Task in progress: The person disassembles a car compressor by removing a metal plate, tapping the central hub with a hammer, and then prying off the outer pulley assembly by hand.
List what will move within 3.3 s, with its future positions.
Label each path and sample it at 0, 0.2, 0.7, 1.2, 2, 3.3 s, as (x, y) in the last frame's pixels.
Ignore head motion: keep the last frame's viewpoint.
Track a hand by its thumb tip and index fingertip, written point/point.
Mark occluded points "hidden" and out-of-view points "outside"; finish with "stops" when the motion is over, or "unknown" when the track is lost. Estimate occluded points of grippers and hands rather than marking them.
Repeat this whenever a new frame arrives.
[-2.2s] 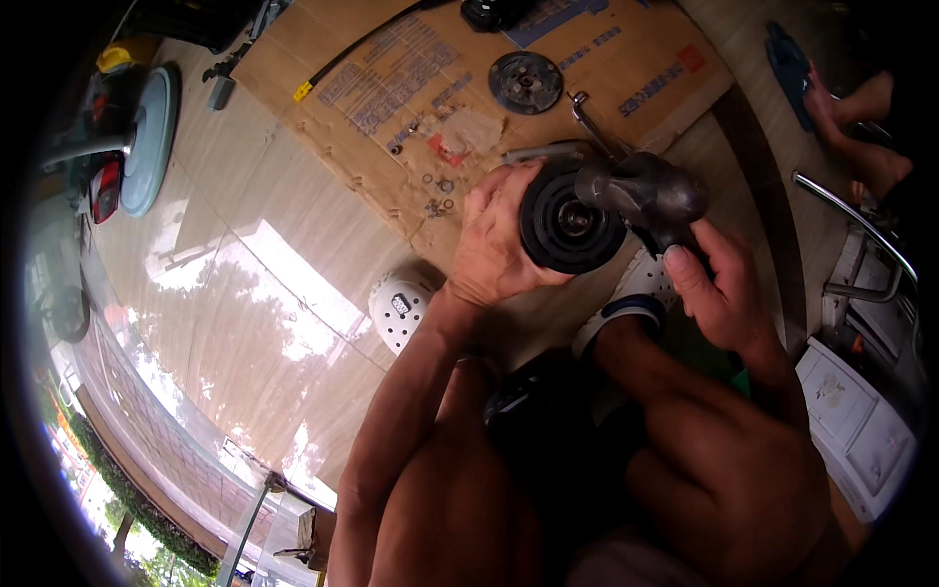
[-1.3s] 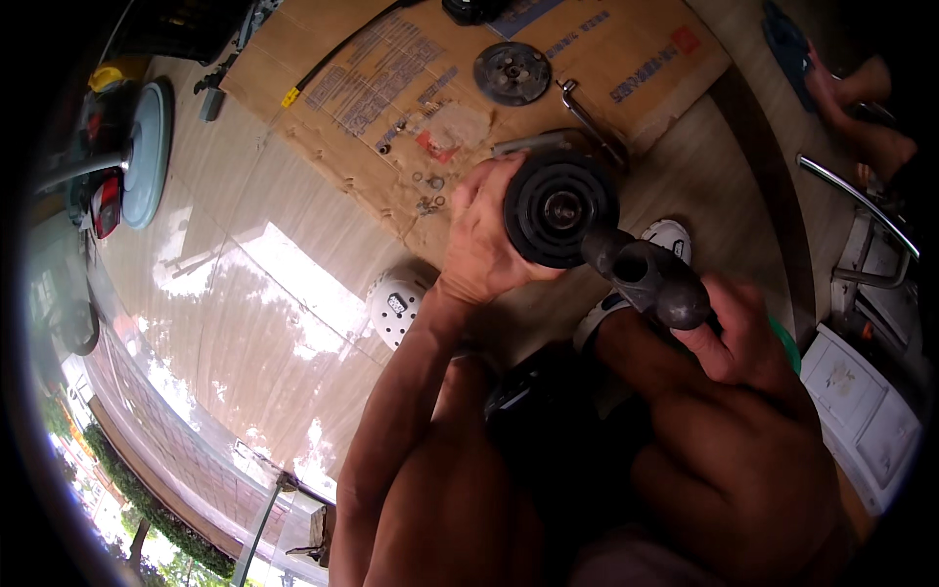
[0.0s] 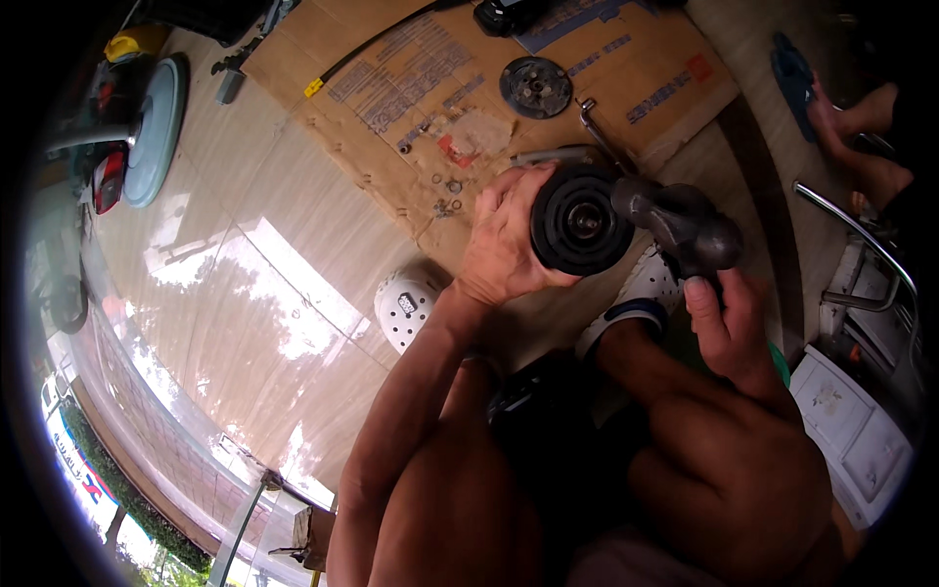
ball-peen hammer: (684, 235) (667, 222) (588, 302) (612, 299) (658, 100) (651, 98)
car compressor with black pulley: (581, 217) (576, 219) (570, 220) (575, 217) (571, 222) (562, 217)
left hand: (571, 266)/(550, 167) (570, 268)/(548, 170) (565, 256)/(542, 169) (565, 256)/(541, 167) (548, 278)/(523, 183) (559, 264)/(552, 165)
right hand: (684, 275)/(689, 266) (676, 266)/(683, 264) (613, 338)/(638, 311) (630, 334)/(645, 308) (654, 118)/(672, 127) (568, 255)/(546, 177)

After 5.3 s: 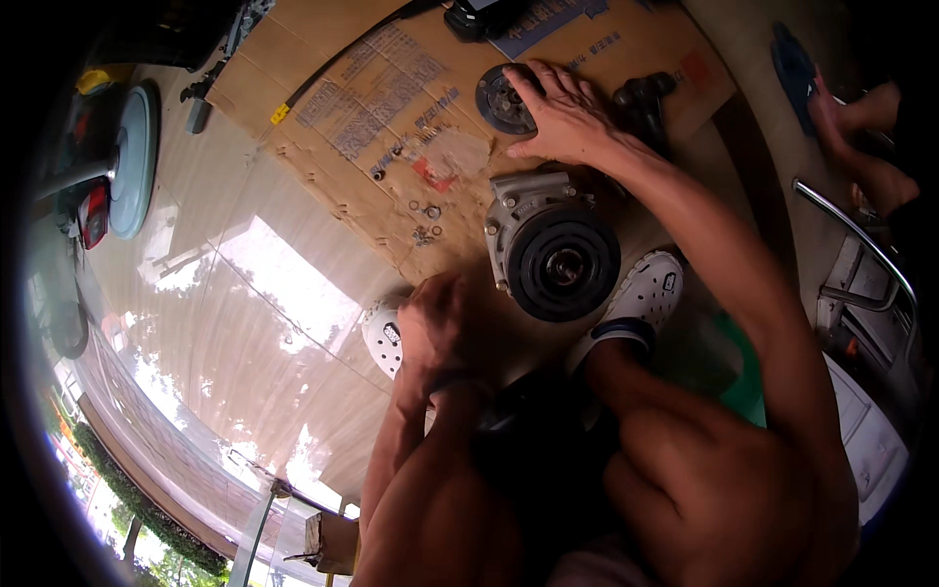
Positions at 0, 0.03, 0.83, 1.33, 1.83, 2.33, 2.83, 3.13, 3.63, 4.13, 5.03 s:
round metal clutch plate: (509, 98) (511, 98) (513, 99) (571, 97) (613, 134) (547, 121) (531, 106) stops
small metal washer: hidden hidden hidden hidden hidden hidden hidden hidden hidden (409, 231) (542, 349)
left hand: (463, 280)/(455, 274) (463, 280)/(454, 274) (461, 276)/(456, 269) (443, 259)/(439, 247) (384, 215)/(382, 208) (417, 262)/(412, 242) (442, 239)/(437, 221) (443, 230)/(436, 216) (438, 233)/(432, 224) (414, 228)/(409, 224) (539, 341)/(541, 306)
right hand: (518, 146)/(514, 65) (517, 146)/(514, 66) (517, 131)/(522, 57) (564, 123)/(570, 78) (605, 157)/(617, 116) (540, 153)/(548, 97) (534, 137)/(531, 79) (533, 140)/(527, 81) (588, 129)/(611, 75) (659, 188)/(674, 149) (566, 354)/(562, 323)

